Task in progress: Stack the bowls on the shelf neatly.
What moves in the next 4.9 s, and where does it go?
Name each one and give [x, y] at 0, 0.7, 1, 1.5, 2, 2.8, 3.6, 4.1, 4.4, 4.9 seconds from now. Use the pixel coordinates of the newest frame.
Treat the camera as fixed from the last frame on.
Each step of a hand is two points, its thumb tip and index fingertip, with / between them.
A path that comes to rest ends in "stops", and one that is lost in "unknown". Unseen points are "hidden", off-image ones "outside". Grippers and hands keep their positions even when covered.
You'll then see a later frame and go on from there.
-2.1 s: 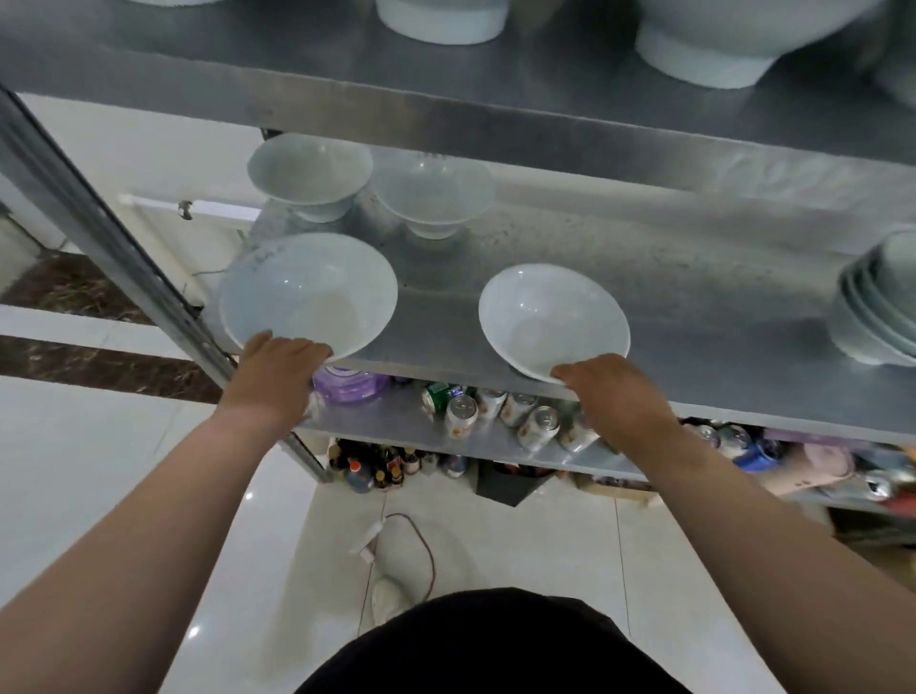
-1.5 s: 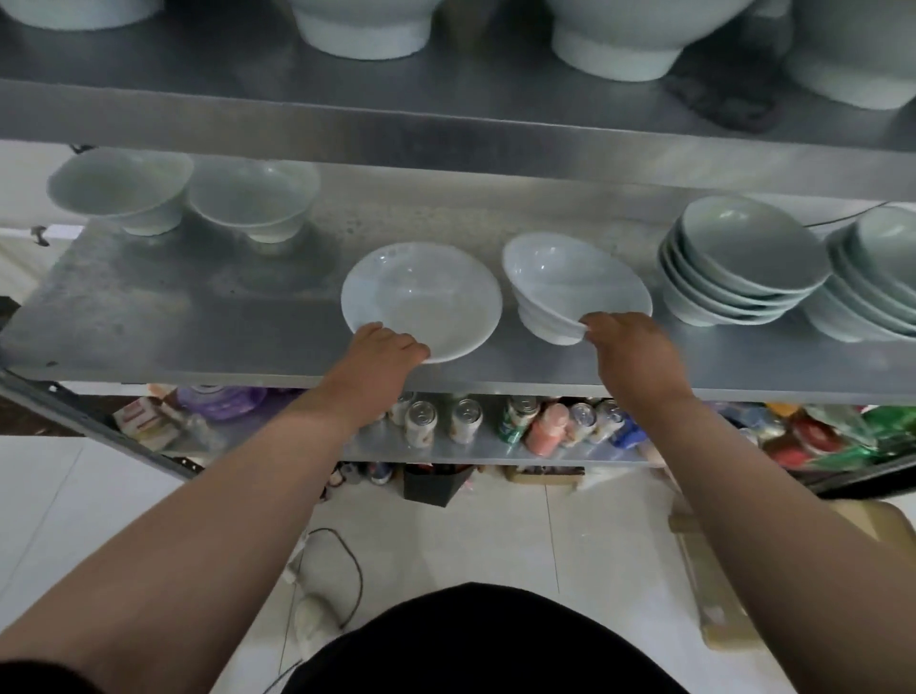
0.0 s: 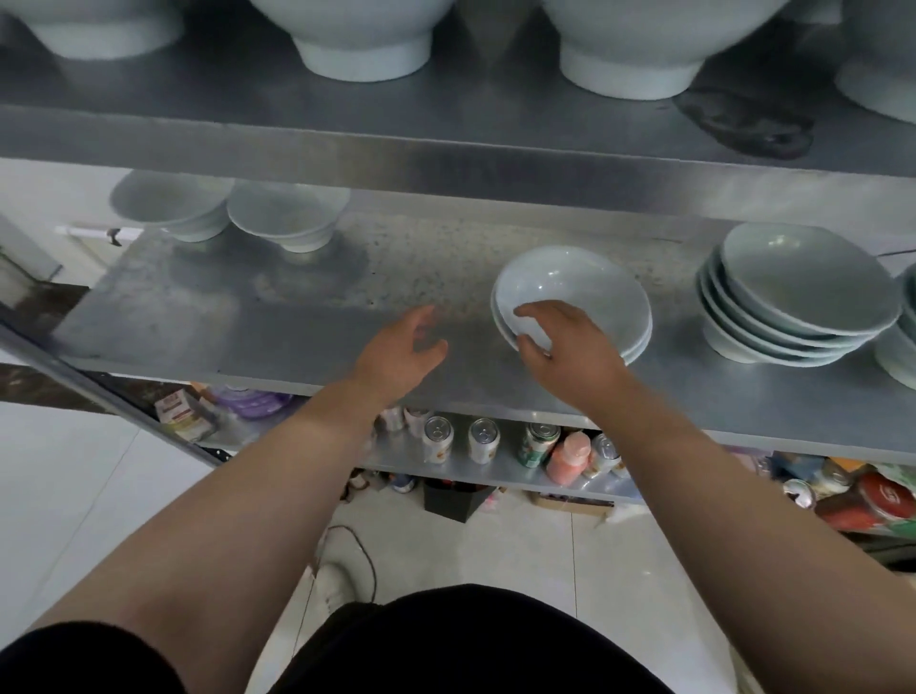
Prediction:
white ceramic bowl: [572, 296] [572, 296] [572, 296] [572, 296] [572, 296] [572, 296] [559, 359] [560, 348] [551, 324] [542, 325]
white ceramic bowl: [572, 336] [572, 336] [572, 336] [572, 336] [572, 336] [572, 336] [557, 371] [558, 360] [548, 336] [537, 337]
white ceramic bowl: [175, 202] [175, 202] [175, 202] [172, 245] [198, 251] [557, 248] [579, 286] [578, 278] [570, 265] [561, 261]
white ceramic bowl: [288, 213] [288, 213] [288, 213] [311, 252] [354, 275] [590, 315] [562, 343] [563, 332] [556, 310] [547, 311]
left hand: [446, 341]/[435, 304] [187, 253]/[172, 218] [181, 259]/[168, 211] [155, 290]/[170, 279] [184, 291]/[209, 267] [535, 287]/[560, 278] [525, 340]/[500, 261] [536, 330]/[522, 263] [541, 314]/[523, 250] [532, 322]/[496, 278]
right hand: [526, 336]/[521, 310] [267, 246]/[283, 219] [258, 257]/[267, 226] [299, 294]/[303, 291] [384, 321]/[365, 309] [631, 363]/[600, 343] [604, 339]/[654, 304] [620, 307]/[659, 282] [614, 281]/[650, 256] [621, 290]/[641, 270]

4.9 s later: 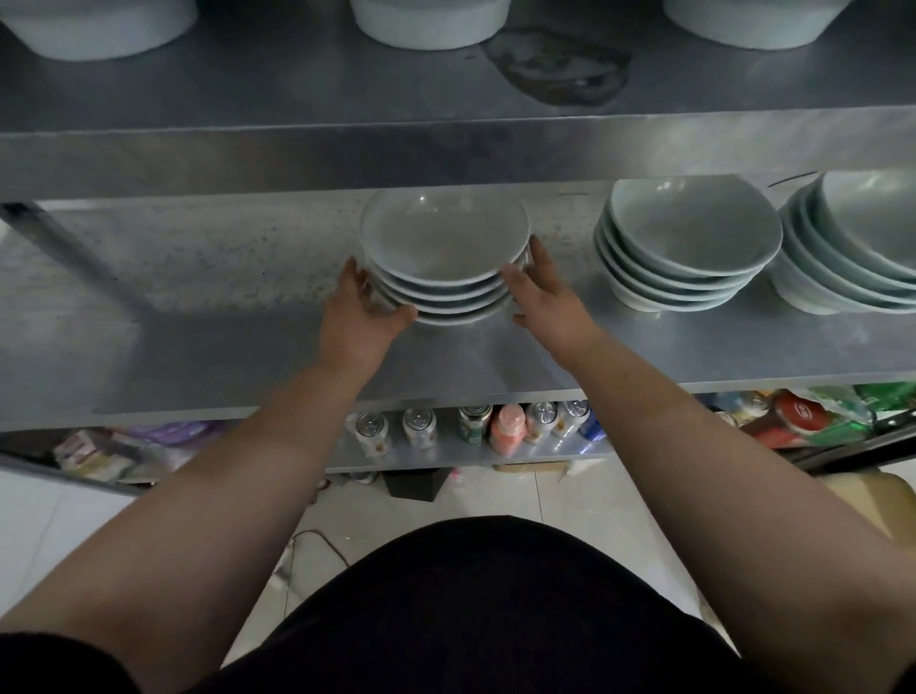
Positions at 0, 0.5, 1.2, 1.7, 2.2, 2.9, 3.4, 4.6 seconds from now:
stack of four small white bowls: [687, 242] [687, 242] [650, 254] [660, 246] stops
stack of four white bowls: [852, 243] [852, 243] [852, 243] [852, 243] [852, 243] [868, 238] [892, 235] outside
left hand: [420, 308]/[379, 266] [631, 303]/[600, 267] [663, 287]/[614, 241] [682, 315]/[651, 278] [893, 291]/[826, 255] [915, 279]/[811, 252] [893, 268]/[831, 222] outside
right hand: [500, 263]/[528, 236] [745, 303]/[740, 294] [742, 269]/[737, 237] [747, 305]/[741, 266] outside outside outside outside

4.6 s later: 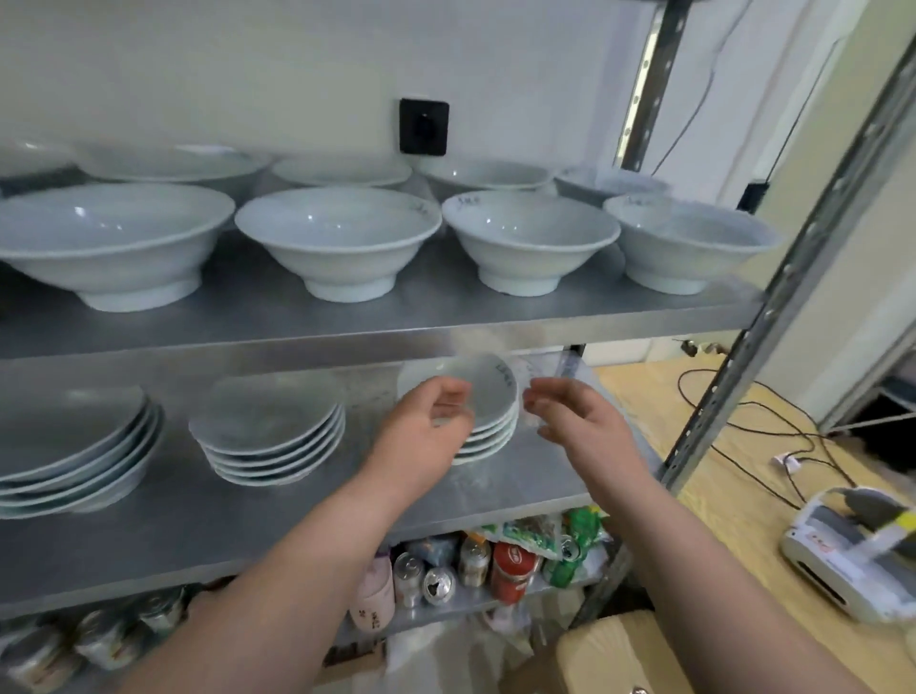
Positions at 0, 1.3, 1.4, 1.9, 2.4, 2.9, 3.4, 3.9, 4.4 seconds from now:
large white footed bowl: [687, 242] [728, 121] [691, 119] [624, 164] [615, 169] [612, 172] [625, 172] [623, 180] [612, 189]
large white footed bowl: [530, 238] [552, 105] [532, 95] [488, 161] [484, 170] [483, 171] [499, 177] [494, 177] [507, 188]
large white footed bowl: [613, 186] [613, 186] [613, 186] [613, 186] [613, 186] [604, 207] [611, 210] [604, 218] [606, 223]
large white footed bowl: [484, 176] [484, 176] [484, 176] [484, 176] [484, 176] [510, 209] [528, 212] [521, 214] [508, 218]
left hand: [466, 411]/[473, 387] [554, 148]/[573, 149] [540, 135]/[549, 142] [501, 179]/[508, 174] [518, 190]/[509, 187] [510, 200]/[496, 186] [529, 205]/[517, 197] [523, 209]/[505, 200] [545, 180]/[529, 148]
right hand: [537, 401]/[529, 385] [733, 181]/[722, 156] [708, 171]/[687, 154] [638, 188]/[617, 178] [631, 185]/[614, 175] [611, 215]/[615, 191] [636, 192]/[642, 202] [616, 208]/[626, 198] [600, 204]/[604, 160]

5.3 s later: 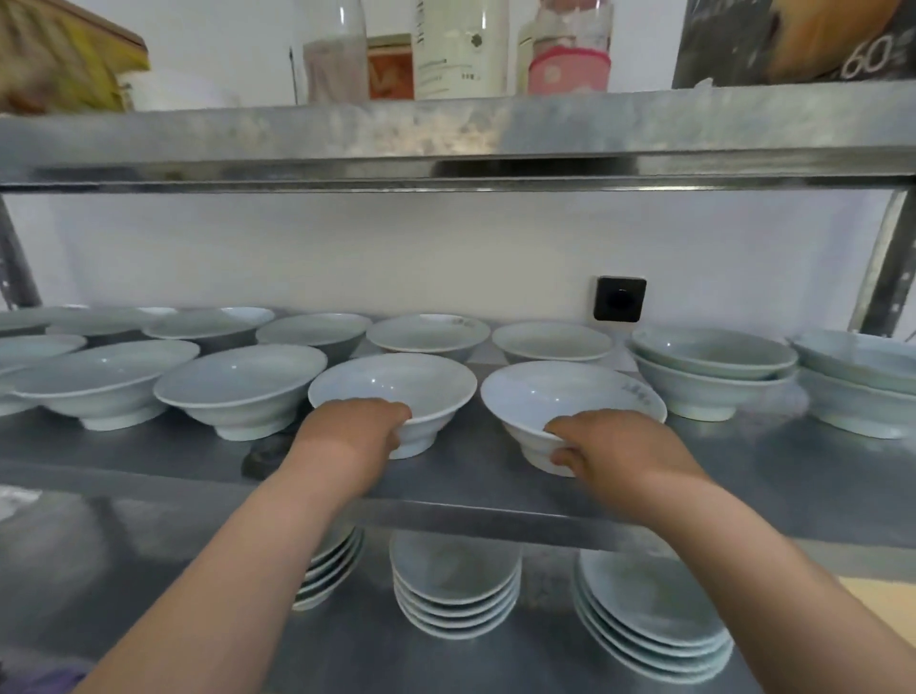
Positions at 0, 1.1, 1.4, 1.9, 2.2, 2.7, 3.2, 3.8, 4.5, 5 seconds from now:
large white footed bowl: [570, 409] [866, 335] [867, 347] [872, 344] [871, 343] [896, 363] stops
large white footed bowl: [394, 398] [696, 322] [693, 340] [697, 336] [705, 337] [710, 344] stops
large white footed bowl: [551, 345] [551, 345] [551, 345] [551, 345] [551, 345] [551, 345] [548, 342] [629, 268] [893, 324] [898, 327]
large white footed bowl: [428, 336] [428, 336] [428, 336] [428, 336] [428, 336] [428, 336] [425, 340] [482, 262] [716, 298] [744, 318]
left hand: [386, 431]/[389, 431] [734, 340]/[740, 332] [728, 347]/[736, 348] [755, 349]/[737, 360] [740, 346]/[740, 344] [485, 321]/[485, 321] [428, 362]/[434, 354] [480, 281]/[489, 272] [705, 311]/[719, 307] [712, 330]/[753, 329]
right hand: [558, 444]/[555, 441] [909, 351]/[884, 340] outside outside/[882, 351] [892, 347]/[864, 342] [594, 313]/[585, 292] [523, 367]/[524, 356] [653, 293]/[632, 271] outside/[900, 324] outside

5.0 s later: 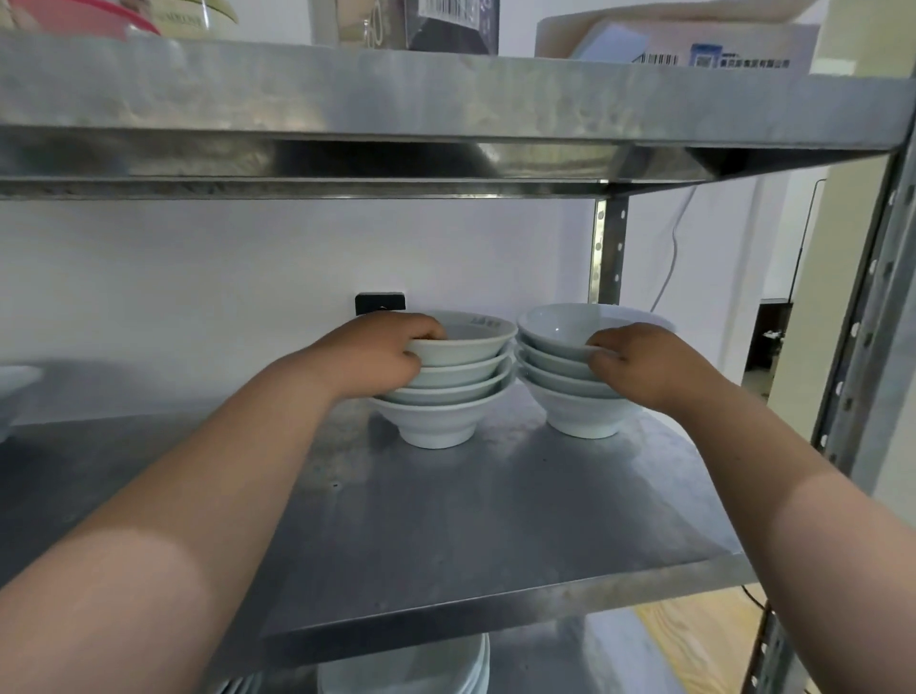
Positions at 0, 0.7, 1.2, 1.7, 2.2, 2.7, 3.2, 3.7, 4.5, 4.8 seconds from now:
large white footed bowl: [447, 392] [447, 392] [447, 392] [421, 388] [407, 316] [330, 366] [319, 382] [347, 381] [404, 375] [408, 375]
large white footed bowl: [447, 372] [447, 372] [447, 372] [434, 349] [425, 273] [339, 327] [320, 343] [342, 345] [401, 338] [407, 339]
large white footed bowl: [438, 421] [438, 421] [438, 421] [422, 418] [400, 351] [321, 395] [321, 406] [347, 403] [405, 395] [410, 395]
large white footed bowl: [441, 336] [432, 334] [293, 285] [202, 407] [253, 419] [274, 449] [274, 449] [317, 441] [398, 428] [409, 427]
left hand: [404, 355]/[448, 348] [412, 352]/[415, 360] [251, 307]/[272, 290] [169, 453]/[190, 433] [223, 451]/[250, 440] [251, 425]/[218, 381] [265, 420]/[230, 371] [282, 387]/[274, 355] [357, 384]/[337, 342] [368, 384]/[349, 351]
right hand: [598, 349]/[602, 372] [501, 372]/[499, 350] [439, 438]/[437, 368] [419, 410]/[418, 390] [404, 346]/[404, 314] [325, 389]/[318, 356] [298, 383]/[340, 388] [351, 371]/[373, 339] [421, 367]/[464, 318] [426, 381]/[452, 332]

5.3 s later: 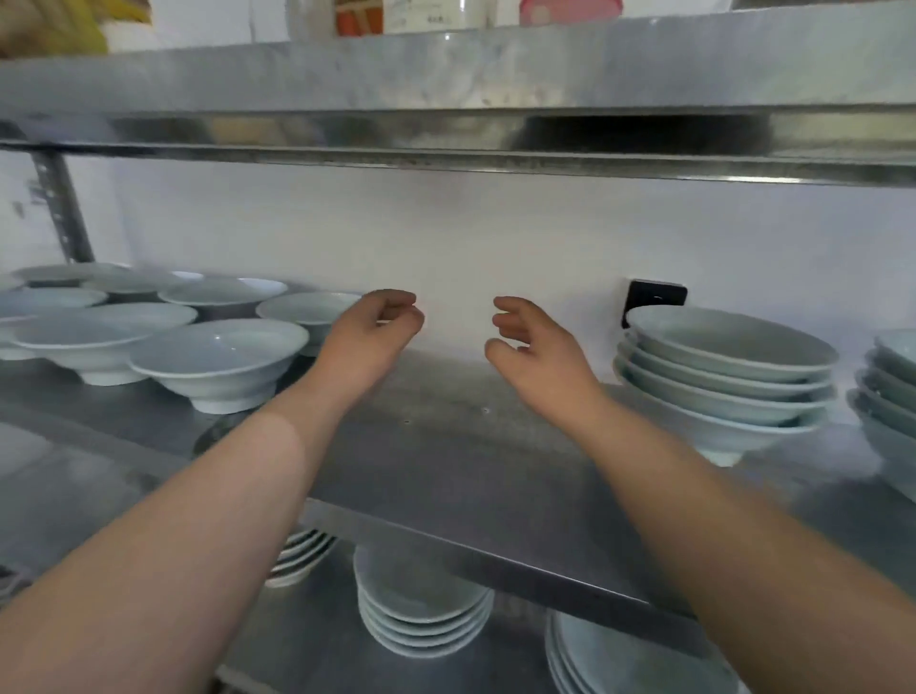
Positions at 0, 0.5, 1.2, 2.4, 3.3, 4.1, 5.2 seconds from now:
large white footed bowl: [220, 362] [200, 353] [275, 346] [359, 343] [373, 362] stops
large white footed bowl: [308, 315] [306, 310] [433, 351] [521, 365] hidden [483, 378] [483, 378]
large white footed bowl: [103, 339] [103, 339] [103, 339] [103, 339] [103, 339] [254, 267] [518, 352]
large white footed bowl: [32, 316] [32, 316] [32, 316] [32, 316] [32, 316] [121, 247] [361, 326]
left hand: [421, 311]/[420, 300] [204, 321]/[204, 348] [285, 356]/[263, 370] [351, 365]/[383, 349] outside/[14, 260] [76, 267]/[94, 257] [350, 342]/[343, 353]
right hand: [490, 341]/[492, 298] [314, 331]/[316, 296] [439, 374]/[432, 377] [494, 395]/[499, 400] [48, 327]/[84, 306] [205, 289]/[224, 291] [482, 364]/[528, 398]

